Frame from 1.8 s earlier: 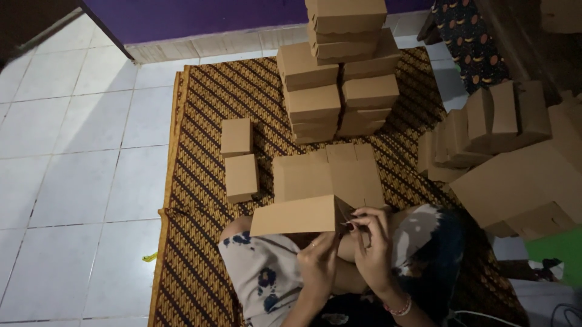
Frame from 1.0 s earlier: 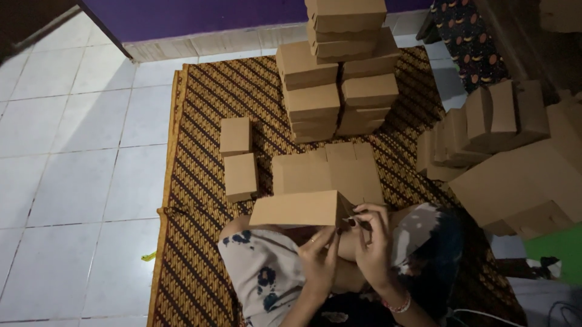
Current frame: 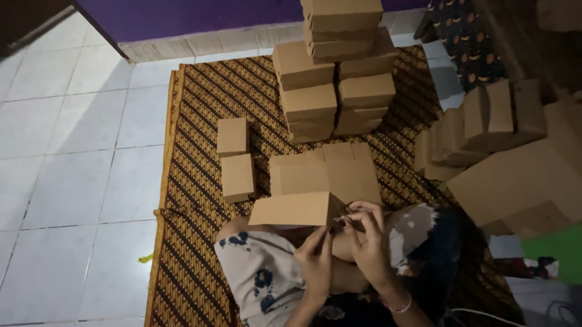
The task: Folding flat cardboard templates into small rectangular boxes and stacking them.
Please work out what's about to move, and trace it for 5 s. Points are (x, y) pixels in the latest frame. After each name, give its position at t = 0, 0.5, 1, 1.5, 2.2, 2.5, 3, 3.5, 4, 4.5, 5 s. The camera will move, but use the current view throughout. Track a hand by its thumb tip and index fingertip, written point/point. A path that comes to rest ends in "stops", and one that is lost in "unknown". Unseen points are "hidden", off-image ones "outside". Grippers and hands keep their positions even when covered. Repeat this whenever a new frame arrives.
brown cardboard box template: (311, 212) (311, 210) (312, 210) (312, 208) (311, 206) (312, 201) (303, 194) (312, 188) (304, 178) (299, 172) (300, 197)
left hand: (331, 238)/(327, 225) (334, 235)/(330, 224) (336, 235)/(331, 222) (337, 231)/(330, 219) (334, 229)/(327, 212) (327, 228)/(318, 209) (279, 206)/(285, 199) (267, 194)/(266, 187) (281, 186)/(281, 181) (294, 188)/(289, 179) (362, 218)/(335, 205)
right hand: (344, 227)/(348, 217) (346, 224)/(350, 216) (346, 224)/(348, 215) (345, 223)/(346, 212) (343, 222)/(348, 218) (333, 231)/(328, 214) (337, 231)/(327, 210) (363, 203)/(370, 181) (333, 203)/(338, 181) (324, 189)/(327, 188) (337, 181)/(339, 181)

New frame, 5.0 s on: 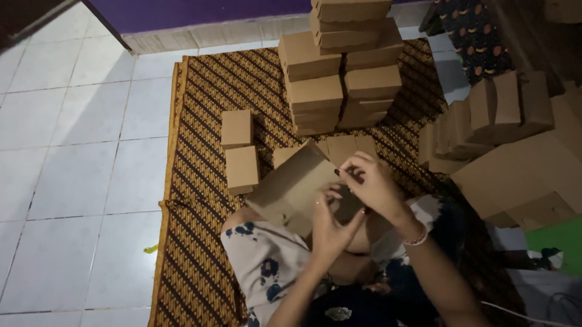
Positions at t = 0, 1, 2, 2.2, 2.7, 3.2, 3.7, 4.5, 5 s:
brown cardboard box template: (305, 189) (321, 161) (341, 159) (343, 161) (346, 175) (346, 175) (345, 174) stops
left hand: (366, 210)/(339, 197) (396, 203)/(351, 182) (357, 180)/(358, 181) (355, 167)/(355, 189) (346, 169)/(352, 166) (343, 169)/(349, 165) (343, 169)/(348, 165) (351, 180)/(342, 166) (352, 179)/(342, 166)
right hand: (341, 173)/(343, 173) (349, 150)/(352, 149) (363, 147)/(365, 146) (363, 152)/(364, 151) (359, 159)/(361, 158) (358, 160)/(360, 159) (356, 160)/(359, 161) (360, 162)/(364, 162) (360, 166)/(364, 167)

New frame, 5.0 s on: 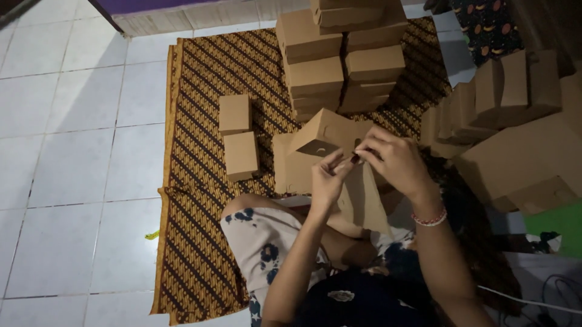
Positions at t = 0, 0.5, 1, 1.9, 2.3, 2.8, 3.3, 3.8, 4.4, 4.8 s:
brown cardboard box template: (344, 154) (343, 151) (344, 154) (327, 150) (320, 150) (342, 171) (339, 169) (340, 157) (339, 171) (338, 173)
left hand: (351, 163)/(341, 151) (351, 162)/(346, 150) (349, 157)/(351, 160) (326, 148)/(322, 163) (315, 148)/(313, 163) (343, 154)/(330, 152) (367, 177)/(350, 178) (361, 174)/(365, 177) (360, 163)/(366, 160) (357, 165)/(362, 164)
right hand: (360, 149)/(364, 151) (356, 153)/(358, 152) (357, 156)/(363, 148) (356, 177)/(361, 167) (367, 169)/(367, 167) (361, 154)/(364, 161) (356, 158)/(359, 164) (372, 148)/(370, 147) (373, 150)/(373, 154) (371, 153)/(370, 154)

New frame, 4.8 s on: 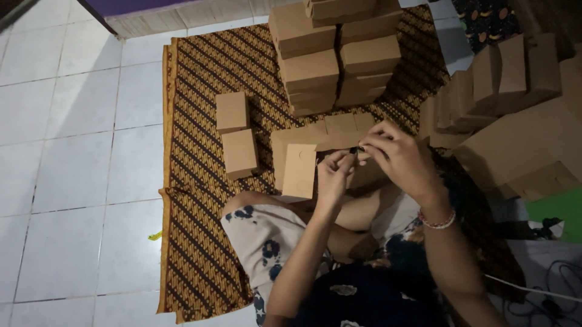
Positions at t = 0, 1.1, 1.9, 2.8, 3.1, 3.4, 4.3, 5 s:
brown cardboard box template: (335, 167) (333, 159) (333, 162) (348, 158) (339, 161) (338, 161) (348, 166) (350, 159)
left hand: (353, 159)/(358, 158) (348, 159)/(352, 154) (343, 158)/(350, 158) (296, 155)/(301, 155) (284, 152)/(286, 148) (277, 150)/(284, 149) (355, 152)/(354, 153) (348, 153)/(344, 141)
right hand: (366, 146)/(365, 147) (361, 156)/(363, 153) (361, 155)/(369, 157) (388, 140)/(388, 119) (379, 148)/(379, 135) (377, 147)/(380, 138) (377, 142)/(380, 139) (370, 139)/(376, 140)

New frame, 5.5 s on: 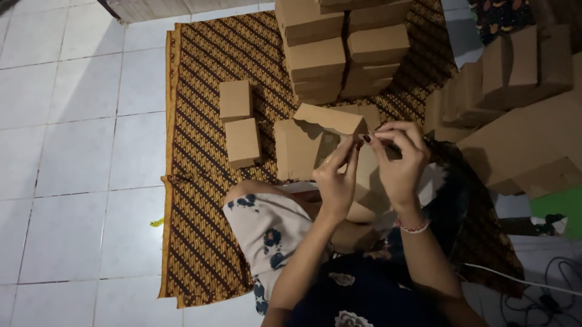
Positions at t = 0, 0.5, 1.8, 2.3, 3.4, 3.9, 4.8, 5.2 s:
brown cardboard box template: (350, 153) (346, 153) (335, 143) (335, 145) stops
left hand: (353, 147)/(351, 132) (355, 150)/(351, 133) (337, 139)/(329, 127) (311, 131)/(304, 128) (290, 136)/(285, 138) (285, 140)/(279, 144) (331, 146)/(335, 148) (345, 140)/(337, 153)
right hand: (369, 132)/(373, 134) (364, 136)/(369, 137) (342, 164)/(339, 150) (376, 147)/(377, 122) (359, 149)/(376, 127) (378, 134)/(382, 134) (369, 135)/(374, 135) (368, 134)/(373, 135)

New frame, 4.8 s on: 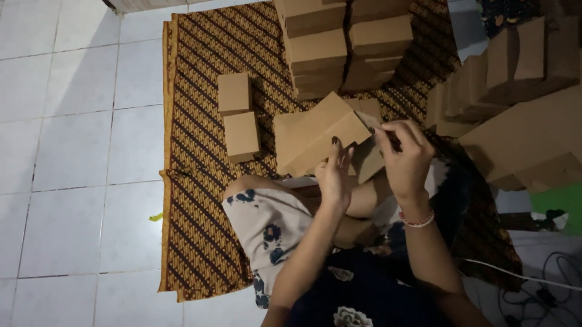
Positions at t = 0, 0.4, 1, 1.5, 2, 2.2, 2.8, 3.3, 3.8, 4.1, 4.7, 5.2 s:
left hand: (333, 140)/(336, 142) (348, 134)/(339, 147) (346, 146)/(336, 147) (358, 154)/(349, 136) (354, 168)/(351, 145) (352, 152)/(357, 159) (365, 170)/(356, 145) (358, 155)/(354, 147) (346, 166)/(354, 150) (355, 157)/(352, 147) (352, 153)/(353, 146) (337, 141)/(337, 143)
right hand: (372, 128)/(378, 129) (372, 128)/(376, 128) (392, 117)/(396, 118) (383, 122)/(387, 119) (368, 132)/(370, 131) (364, 133)/(367, 133) (362, 134)/(365, 135) (361, 134)/(366, 134) (356, 137)/(360, 134) (360, 136)/(362, 136) (353, 142)/(351, 138) (381, 144)/(365, 118)

